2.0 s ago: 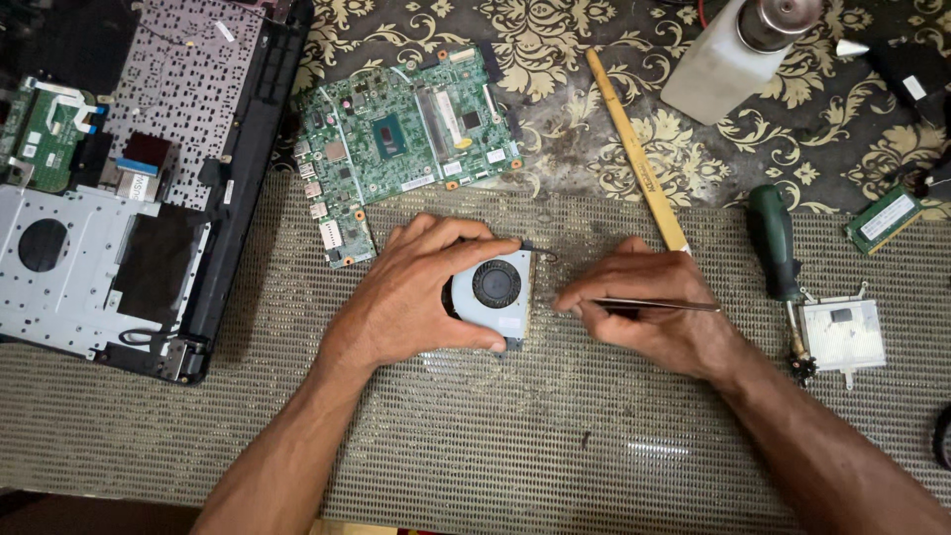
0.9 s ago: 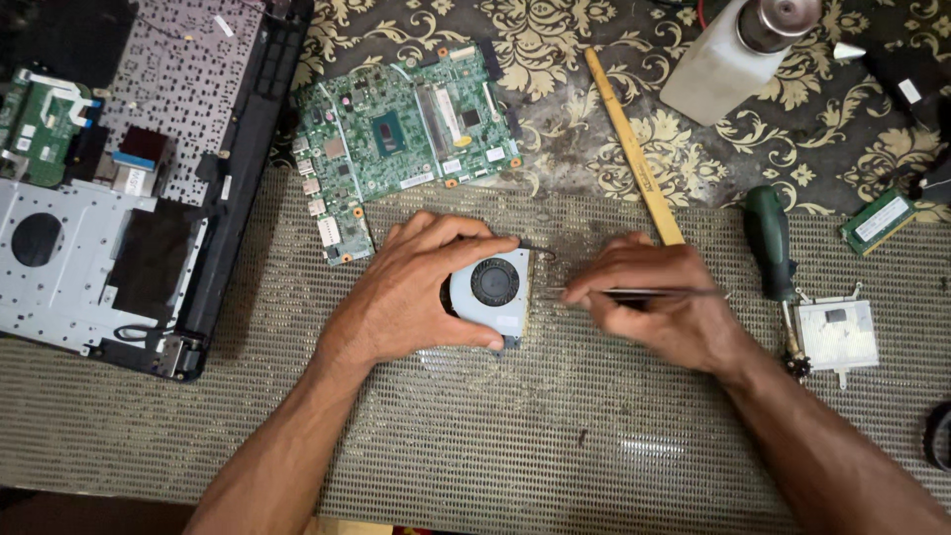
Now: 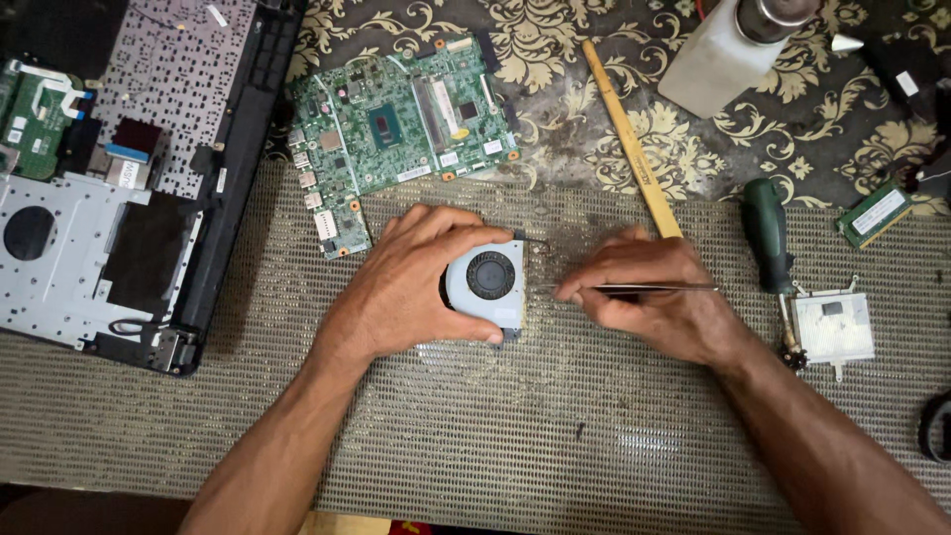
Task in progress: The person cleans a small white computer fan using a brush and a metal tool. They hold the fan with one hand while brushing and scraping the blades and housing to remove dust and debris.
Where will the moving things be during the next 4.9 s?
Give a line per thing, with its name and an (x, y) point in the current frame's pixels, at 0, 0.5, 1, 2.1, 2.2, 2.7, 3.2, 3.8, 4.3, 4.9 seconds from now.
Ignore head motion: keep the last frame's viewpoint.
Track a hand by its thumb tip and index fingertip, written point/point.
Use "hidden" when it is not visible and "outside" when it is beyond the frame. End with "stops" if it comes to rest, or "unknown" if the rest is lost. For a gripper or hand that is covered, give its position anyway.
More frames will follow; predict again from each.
metal tweezers: (627, 288) (628, 280) (624, 266) (623, 265) (623, 271) (622, 261) (625, 262) (623, 281) (639, 276) (620, 300)
right hand: (583, 311)/(558, 296) (573, 291)/(557, 284) (565, 271)/(555, 260) (566, 266)/(553, 257) (574, 285)/(557, 270) (569, 263)/(554, 253) (567, 265)/(555, 253) (570, 290)/(553, 290) (587, 296)/(571, 286) (569, 318)/(551, 317)

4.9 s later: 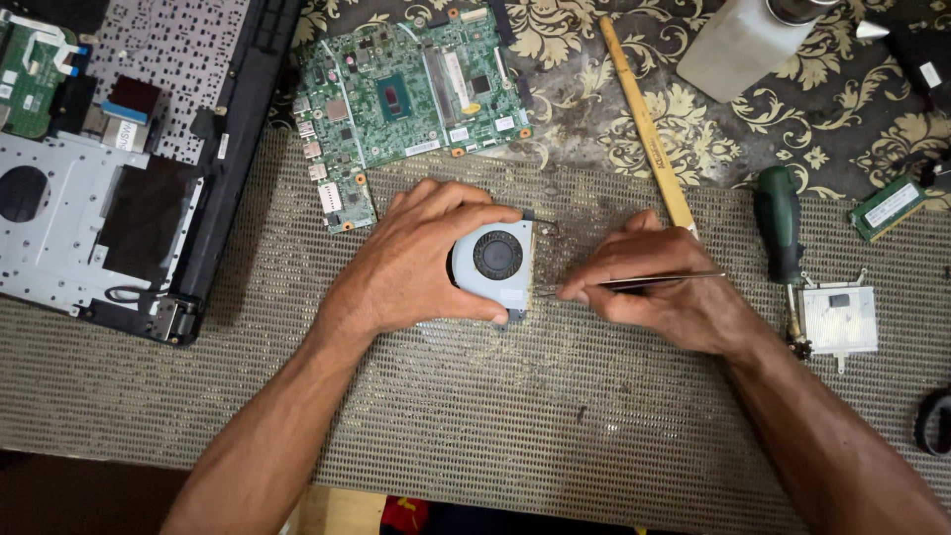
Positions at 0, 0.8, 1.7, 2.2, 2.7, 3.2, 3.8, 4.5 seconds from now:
metal tweezers: (633, 282) (639, 269) (638, 265) (640, 248) (638, 244) (634, 249) (632, 260) (636, 270)
right hand: (579, 300)/(561, 298) (594, 288)/(567, 275) (590, 282)/(566, 271) (585, 253)/(568, 243) (586, 253)/(568, 243) (586, 261)/(564, 247) (580, 273)/(562, 265) (604, 295)/(563, 281)

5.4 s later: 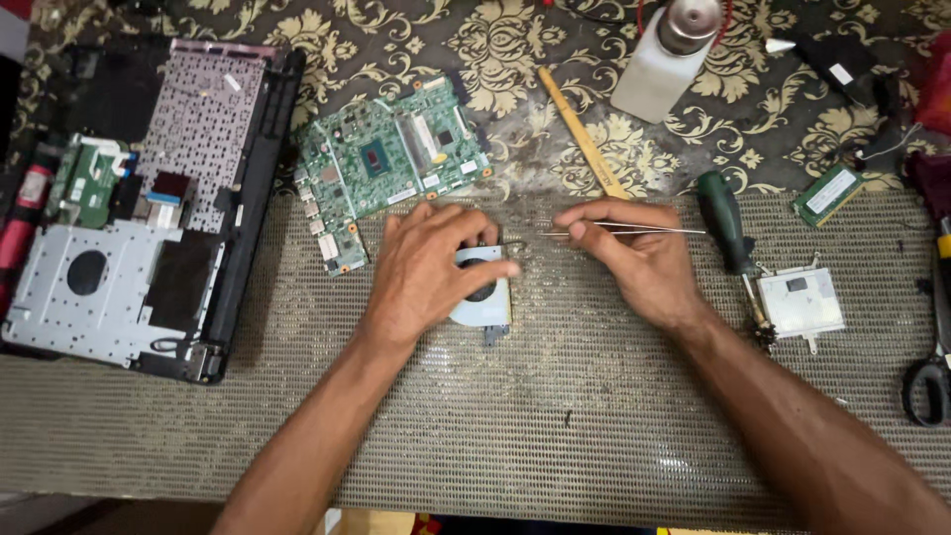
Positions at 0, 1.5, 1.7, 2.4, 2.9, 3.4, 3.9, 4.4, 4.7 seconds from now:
left hand: (517, 276)/(487, 248) (508, 266)/(508, 246) (512, 294)/(508, 247) (509, 294)/(503, 245) (511, 276)/(508, 244) (506, 271)/(503, 248) (510, 265)/(508, 243) stops

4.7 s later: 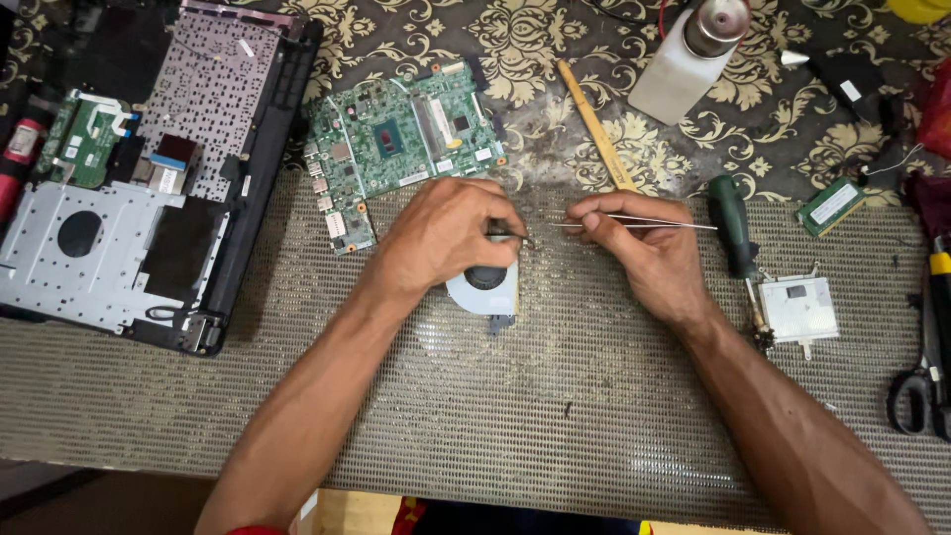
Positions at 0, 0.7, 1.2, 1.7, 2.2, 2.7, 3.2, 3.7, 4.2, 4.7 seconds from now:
metal tweezers: (635, 221) (633, 221) (635, 222) (634, 223) (639, 218) (769, 160) (757, 182) stops
long wooden-handled brush: (605, 146) (605, 146) (605, 146) (605, 146) (605, 146) (605, 146) (605, 146) (599, 183) outside outside
left hand: (517, 252)/(515, 237) (517, 296)/(509, 265) (520, 281)/(510, 262) (520, 292)/(516, 262) (481, 217)/(504, 204) (470, 337)/(475, 226) (475, 316)/(483, 220) (470, 326)/(478, 233) stops
right hand: (580, 216)/(571, 209) (577, 218)/(569, 208) (579, 217)/(573, 207) (581, 217)/(575, 207) (589, 209)/(578, 194) (727, 186)/(788, 240) (658, 238)/(661, 204) (657, 272)/(653, 213) outside outside

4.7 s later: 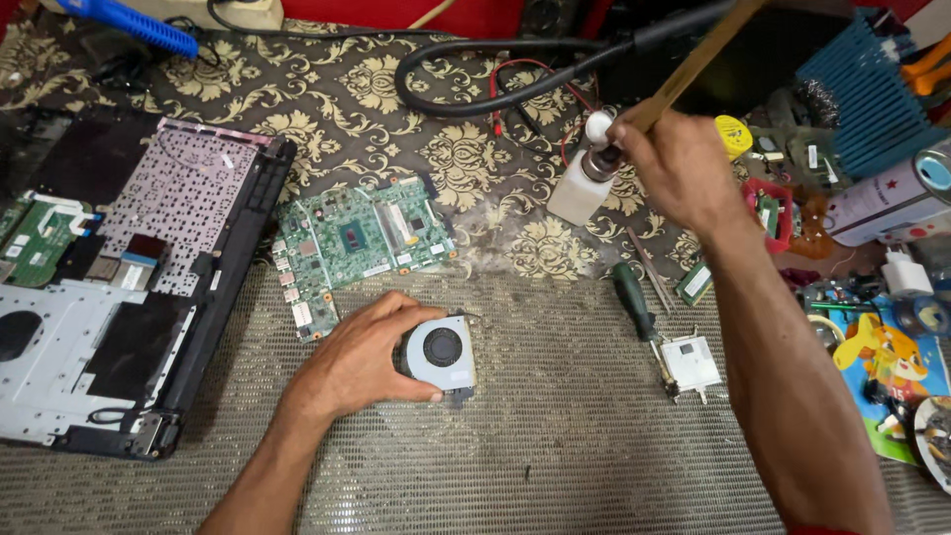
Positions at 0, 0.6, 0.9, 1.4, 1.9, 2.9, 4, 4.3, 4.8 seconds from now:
long wooden-handled brush: (687, 71) (695, 88) (642, 311) (577, 383) (588, 316) (588, 306) (585, 320) (577, 278) (521, 276)
right hand: (620, 138)/(623, 141) (633, 125)/(628, 128) (530, 338)/(530, 328) (488, 376)/(483, 371) (490, 369)/(483, 356) (481, 320)/(476, 319) (486, 412)/(466, 389) (469, 353)/(473, 342) (472, 368)/(470, 368)

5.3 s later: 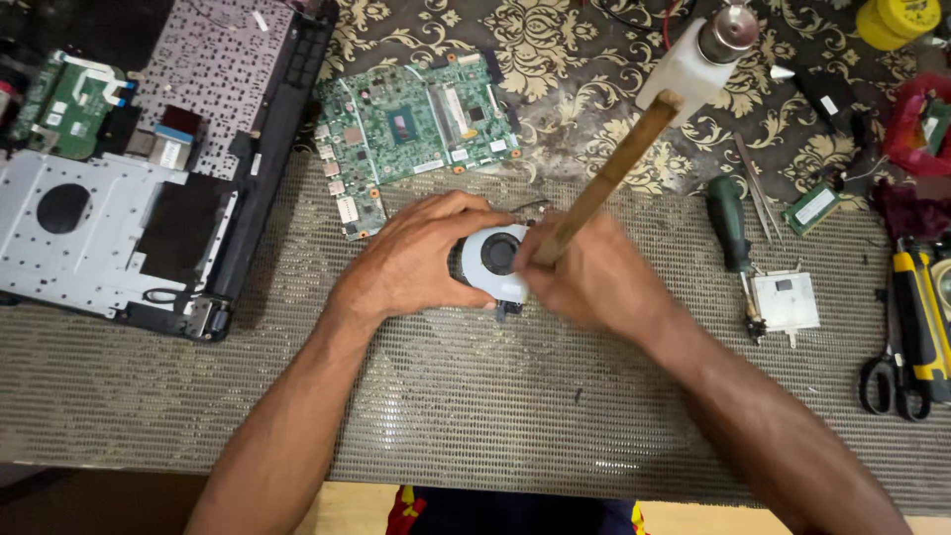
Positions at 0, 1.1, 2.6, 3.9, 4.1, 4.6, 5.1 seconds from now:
metal tweezers: (758, 187) (758, 187) (758, 187) (758, 187) (758, 187) (809, 146) (664, 247)
long wooden-handled brush: (602, 187) (646, 392) (670, 127) (688, 180) stops
right hand: (532, 277)/(527, 280) (549, 304)/(520, 296) (531, 246)/(533, 236) (716, 192)/(710, 176) (812, 194)/(809, 183) (800, 188)/(839, 148) (645, 246)/(643, 197)

